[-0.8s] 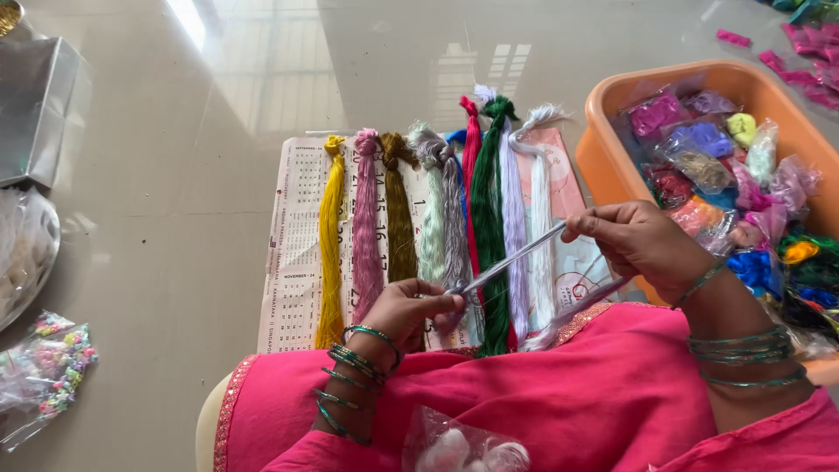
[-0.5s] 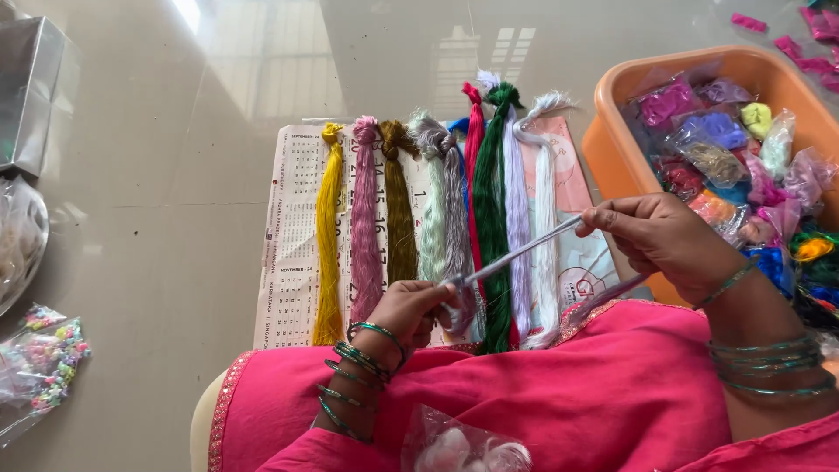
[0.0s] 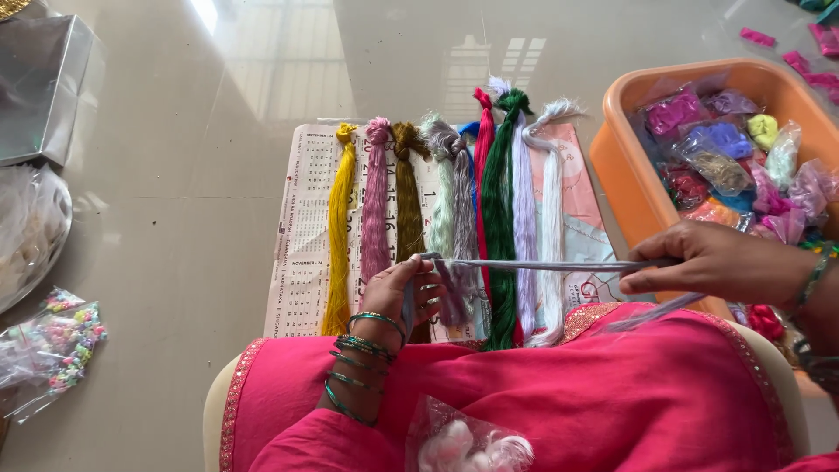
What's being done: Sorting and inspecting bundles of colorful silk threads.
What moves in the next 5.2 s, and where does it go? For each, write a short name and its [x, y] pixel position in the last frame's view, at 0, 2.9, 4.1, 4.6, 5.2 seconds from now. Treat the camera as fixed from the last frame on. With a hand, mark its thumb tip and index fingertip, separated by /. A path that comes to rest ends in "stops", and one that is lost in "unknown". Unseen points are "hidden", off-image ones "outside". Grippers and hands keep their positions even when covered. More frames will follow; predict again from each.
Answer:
thin grey silk thread bundle: [590, 266] [803, 198] outside outside [818, 361]
thick grey silk thread skein: [414, 291] [352, 437] outside stops
left hand: [414, 257]/[427, 267] [531, 417]/[498, 357] [581, 346]/[585, 360] [695, 392]/[680, 332] [592, 314]/[586, 317]
right hand: [629, 286]/[631, 290] outside/[836, 191] unknown

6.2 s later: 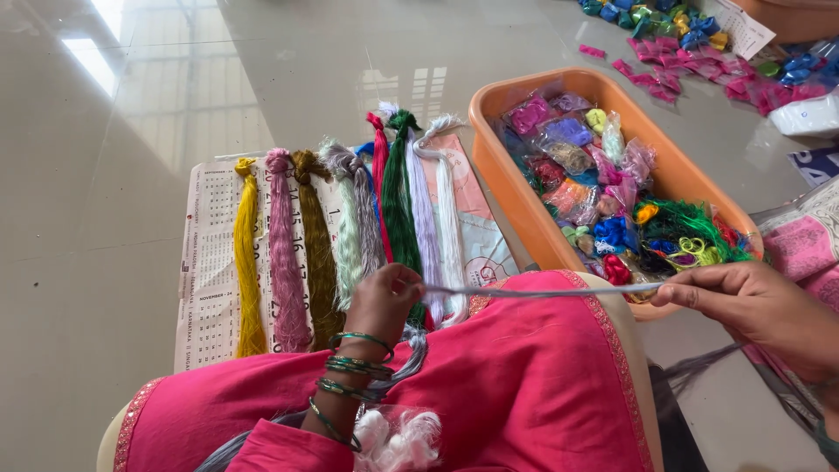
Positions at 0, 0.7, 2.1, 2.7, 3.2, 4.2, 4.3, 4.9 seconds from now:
thin grey silk thread bundle: [590, 291] [650, 302] [658, 258] [680, 279] [643, 274] [540, 305] [536, 305] [493, 285]
left hand: [421, 286]/[417, 283] [611, 333]/[620, 250] [466, 271]/[469, 270] [512, 315]/[535, 278] [471, 248]/[476, 254] [374, 236]/[379, 257] [375, 236]/[378, 257] [378, 258]/[382, 272]
right hand: [673, 286]/[661, 297] [687, 309]/[671, 311] [751, 268]/[737, 269] [750, 273]/[735, 274] [720, 296]/[707, 299] [693, 325]/[704, 322] [661, 288]/[661, 282] [547, 290]/[537, 302]

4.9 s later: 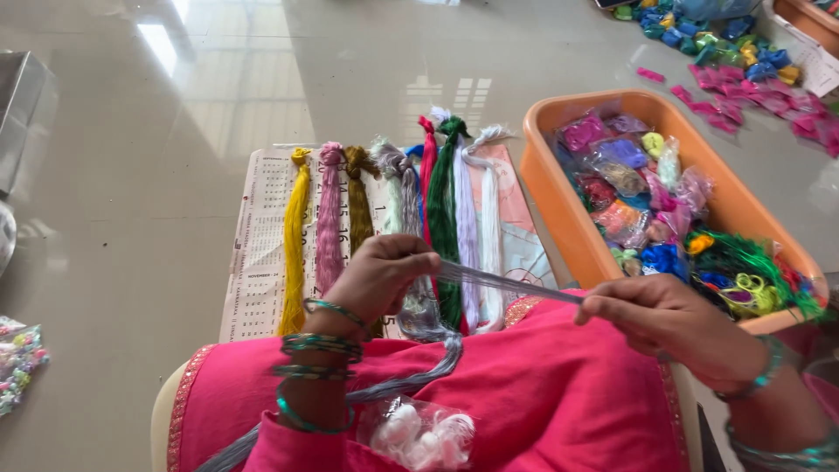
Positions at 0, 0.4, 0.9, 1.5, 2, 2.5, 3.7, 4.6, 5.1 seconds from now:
thin grey silk thread bundle: [544, 292] [580, 273] [574, 277] [560, 287] [519, 274] [522, 266] [555, 267] [551, 269] [537, 269]
left hand: [431, 254]/[433, 268] [446, 271]/[447, 276] [446, 270]/[444, 260] [457, 278]/[458, 267] [500, 301]/[510, 266] [499, 288]/[494, 285] [421, 274]/[426, 263] [449, 311]/[449, 302] [535, 282]/[526, 282]
right hand: [599, 303]/[585, 315] [630, 262]/[616, 278] [602, 265]/[596, 276] [580, 278]/[568, 287] [541, 269]/[526, 277] [540, 261]/[535, 270] [577, 253]/[570, 262] [578, 264]/[567, 269] [554, 271]/[543, 267]

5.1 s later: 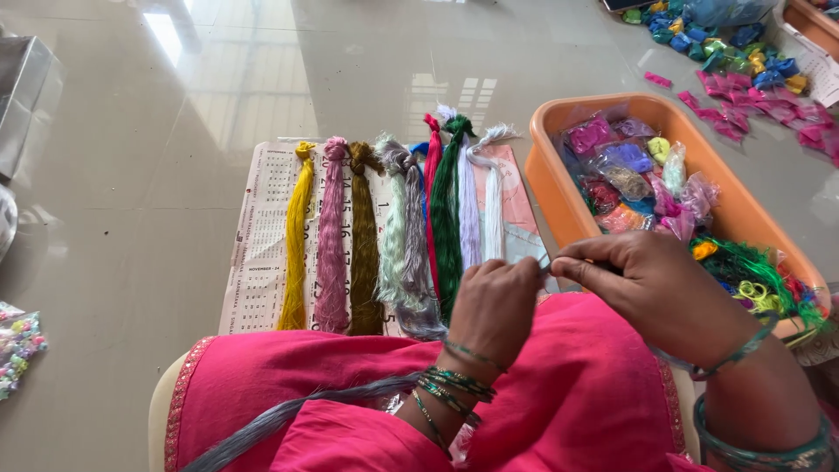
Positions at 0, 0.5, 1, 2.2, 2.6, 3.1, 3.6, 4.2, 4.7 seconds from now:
thin grey silk thread bundle: [548, 267] [561, 256] [571, 258] [556, 288] [582, 276] [567, 292] [552, 299] [617, 297] [555, 295]
left hand: [544, 281]/[536, 280] [467, 267]/[463, 270] [450, 259]/[443, 245] [447, 261]/[456, 254] [451, 261]/[454, 249] [553, 295]/[539, 212] [575, 322]/[543, 328] [527, 269]/[524, 303] [425, 213]/[441, 236]
right hand: [566, 270]/[554, 266] [595, 259]/[583, 264] [590, 258]/[580, 266] [600, 302]/[598, 304] [638, 280]/[635, 289] [588, 294]/[577, 298] [572, 302]/[562, 314] [690, 288]/[683, 327] [743, 243]/[736, 277]

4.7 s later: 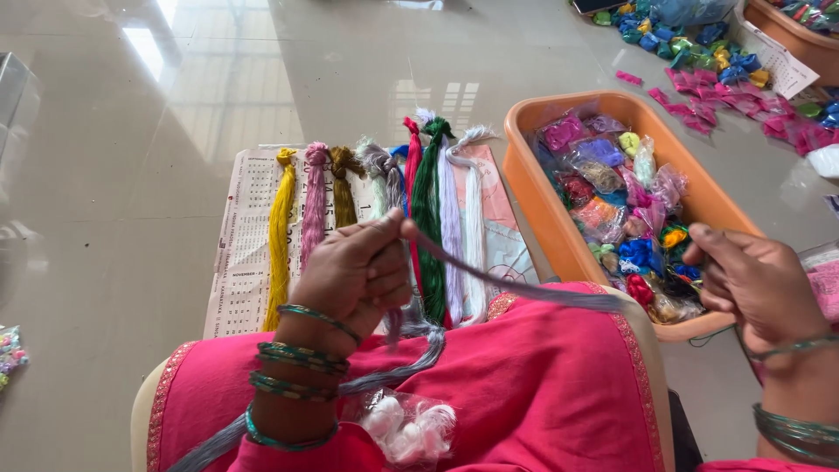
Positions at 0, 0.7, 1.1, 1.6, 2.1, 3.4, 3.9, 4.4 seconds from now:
thin grey silk thread bundle: [518, 287] [313, 312] [351, 307] [390, 301] [394, 277] [468, 245] hidden hidden
left hand: [389, 213]/[405, 235] [248, 195]/[281, 207] [297, 202]/[325, 215] [331, 218]/[361, 224] [319, 220]/[345, 225] [250, 227]/[266, 235] [256, 245]/[275, 239] outside
right hand: [699, 231]/[695, 264] [554, 245]/[559, 207] [498, 262]/[484, 251] [385, 344]/[370, 264] [416, 288]/[403, 282] [635, 220]/[617, 219] unknown

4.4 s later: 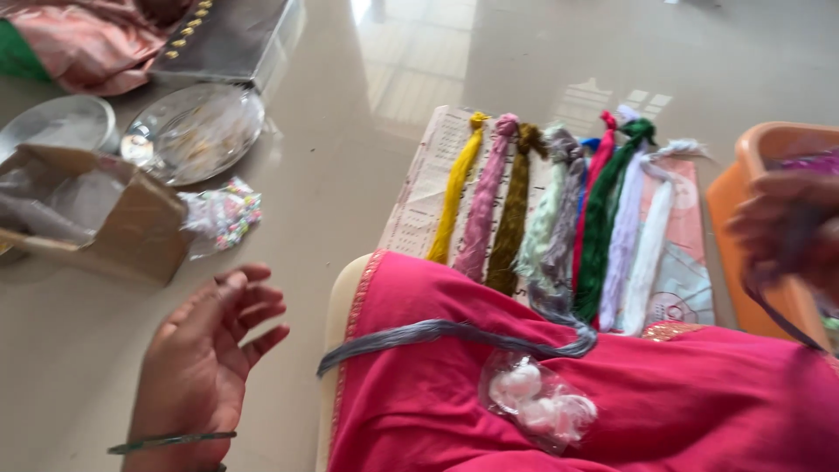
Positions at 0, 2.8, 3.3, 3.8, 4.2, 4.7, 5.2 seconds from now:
thin grey silk thread bundle: hidden [748, 313] [786, 440] [599, 406] [647, 407] [626, 414] [626, 414]
left hand: [231, 280]/[261, 274] [528, 358]/[499, 222] outside [400, 429]/[391, 451] [457, 414]/[448, 414] [441, 393]/[437, 336] [441, 364]/[447, 315]

